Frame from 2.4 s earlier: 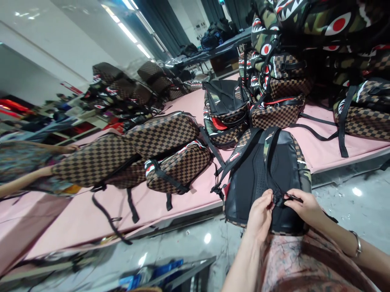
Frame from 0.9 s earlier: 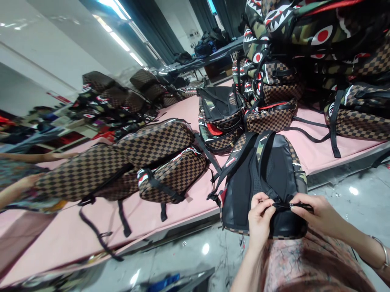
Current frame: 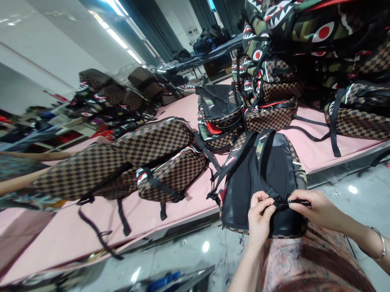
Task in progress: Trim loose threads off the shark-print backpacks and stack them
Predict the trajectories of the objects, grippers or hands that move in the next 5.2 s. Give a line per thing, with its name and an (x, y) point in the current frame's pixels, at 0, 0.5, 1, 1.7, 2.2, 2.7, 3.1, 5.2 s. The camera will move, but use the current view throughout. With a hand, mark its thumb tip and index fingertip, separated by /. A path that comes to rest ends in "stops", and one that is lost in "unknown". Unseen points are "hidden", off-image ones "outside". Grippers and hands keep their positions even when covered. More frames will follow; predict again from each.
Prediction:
checkered shark-print backpack: (264, 182) (264, 181) (265, 181) (263, 183) (264, 182) (257, 185) (254, 186) (248, 138)
black thread snips: (296, 202) (298, 200) (287, 203) (290, 199) (284, 201) (300, 207) (286, 203) (272, 149)
left hand: (275, 205)/(277, 205) (276, 205)/(277, 204) (276, 206)/(273, 212) (276, 205)/(277, 204) (259, 202)/(263, 203) (257, 204)/(264, 198) (234, 211)/(243, 203) (202, 150)/(187, 132)
right hand: (292, 205)/(291, 209) (290, 202)/(290, 207) (279, 208)/(278, 205) (283, 201)/(280, 201) (281, 205)/(277, 196) (294, 214)/(296, 217) (278, 212)/(284, 216) (270, 174)/(268, 178)

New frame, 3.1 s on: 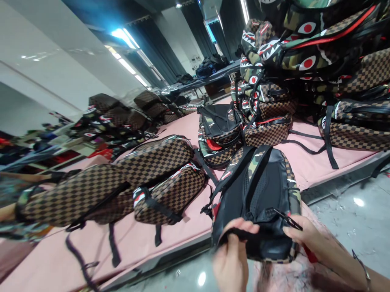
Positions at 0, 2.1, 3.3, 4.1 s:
checkered shark-print backpack: (256, 203) (248, 157) (242, 146) (245, 136)
black thread snips: (288, 220) (270, 165) (258, 141) (324, 93)
left hand: (237, 230)/(245, 221) (206, 170)/(194, 155) (229, 122)/(229, 129) (263, 177)/(263, 154)
right hand: (281, 230)/(287, 234) (270, 190)/(269, 194) (261, 147)/(261, 146) (315, 86)/(322, 89)

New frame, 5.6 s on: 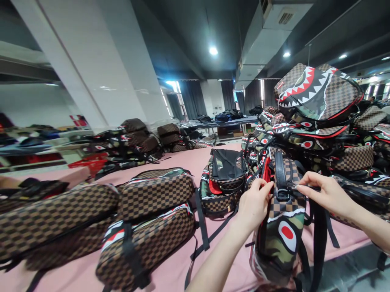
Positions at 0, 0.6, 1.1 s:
black thread snips: (300, 187) (300, 192) (291, 174)
left hand: (267, 196)/(275, 185) (272, 195)/(274, 199) (270, 196)/(273, 199)
right hand: (299, 187)/(301, 191) (291, 193)/(291, 196) (281, 182)/(288, 184)

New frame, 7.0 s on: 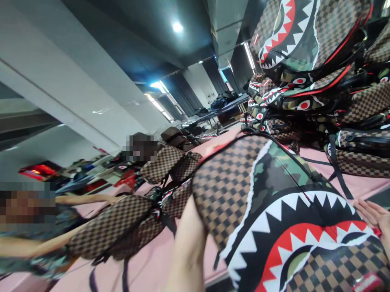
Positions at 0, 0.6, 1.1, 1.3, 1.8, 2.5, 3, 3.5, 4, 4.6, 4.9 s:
checkered shark-print backpack: (286, 227) (303, 228) (300, 228) (301, 227) (301, 223) (303, 222) (306, 220) (306, 223) (307, 222) (306, 221) (304, 223)
black thread snips: hidden (367, 213) (335, 213) (355, 210) outside outside (382, 256) (388, 244) (383, 248) (381, 250) (372, 250)
right hand: (379, 213)/(366, 207) (357, 213)/(348, 210) (331, 215)/(326, 206) (349, 208)/(342, 206) outside (386, 262)/(387, 269) (386, 263)/(378, 258) outside (386, 248)/(380, 248) outside/(382, 249) (381, 247)/(375, 250)

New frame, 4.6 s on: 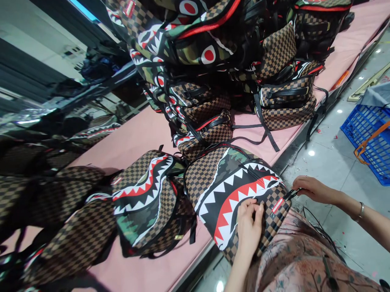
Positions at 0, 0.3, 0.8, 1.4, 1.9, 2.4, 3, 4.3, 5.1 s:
checkered shark-print backpack: (236, 203) (236, 204) (233, 206) (231, 210) (228, 214) (231, 210) (233, 205) (232, 205) (226, 211)
black thread snips: (292, 194) (287, 198) (280, 210) (291, 227) (287, 221) (295, 188) (291, 184) (287, 189) (280, 189)
left hand: (261, 208)/(262, 211) (268, 215)/(271, 217) (265, 216)/(269, 221) (263, 216)/(265, 224) (268, 223)/(269, 230) (263, 216)/(268, 217) (262, 208)/(266, 212) (267, 209)/(271, 211) (261, 224)/(264, 238)
right hand: (297, 192)/(293, 193) (292, 193)/(289, 196) (287, 207)/(282, 207) (291, 229)/(288, 225) (285, 224)/(285, 220) (292, 193)/(294, 192) (287, 191)/(290, 189) (284, 198)/(285, 196) (274, 196)/(276, 193)

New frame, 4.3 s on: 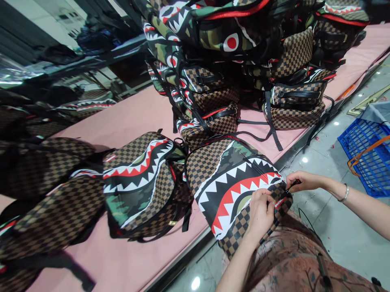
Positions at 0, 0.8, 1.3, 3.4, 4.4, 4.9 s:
checkered shark-print backpack: (236, 195) (235, 198) (240, 188) (251, 187) (242, 194) (239, 195)
black thread snips: (292, 185) (285, 184) (244, 148) (253, 214) (229, 234) (227, 242)
left hand: (271, 203)/(275, 205) (271, 213)/(272, 227) (230, 147)/(229, 149) (199, 256)/(206, 251) (224, 245)/(215, 242) (213, 256)/(215, 250)
right hand: (290, 193)/(289, 192) (280, 190)/(281, 188) (243, 148)/(244, 149) (249, 218)/(246, 219) (240, 230)/(230, 228) (239, 237)/(229, 235)

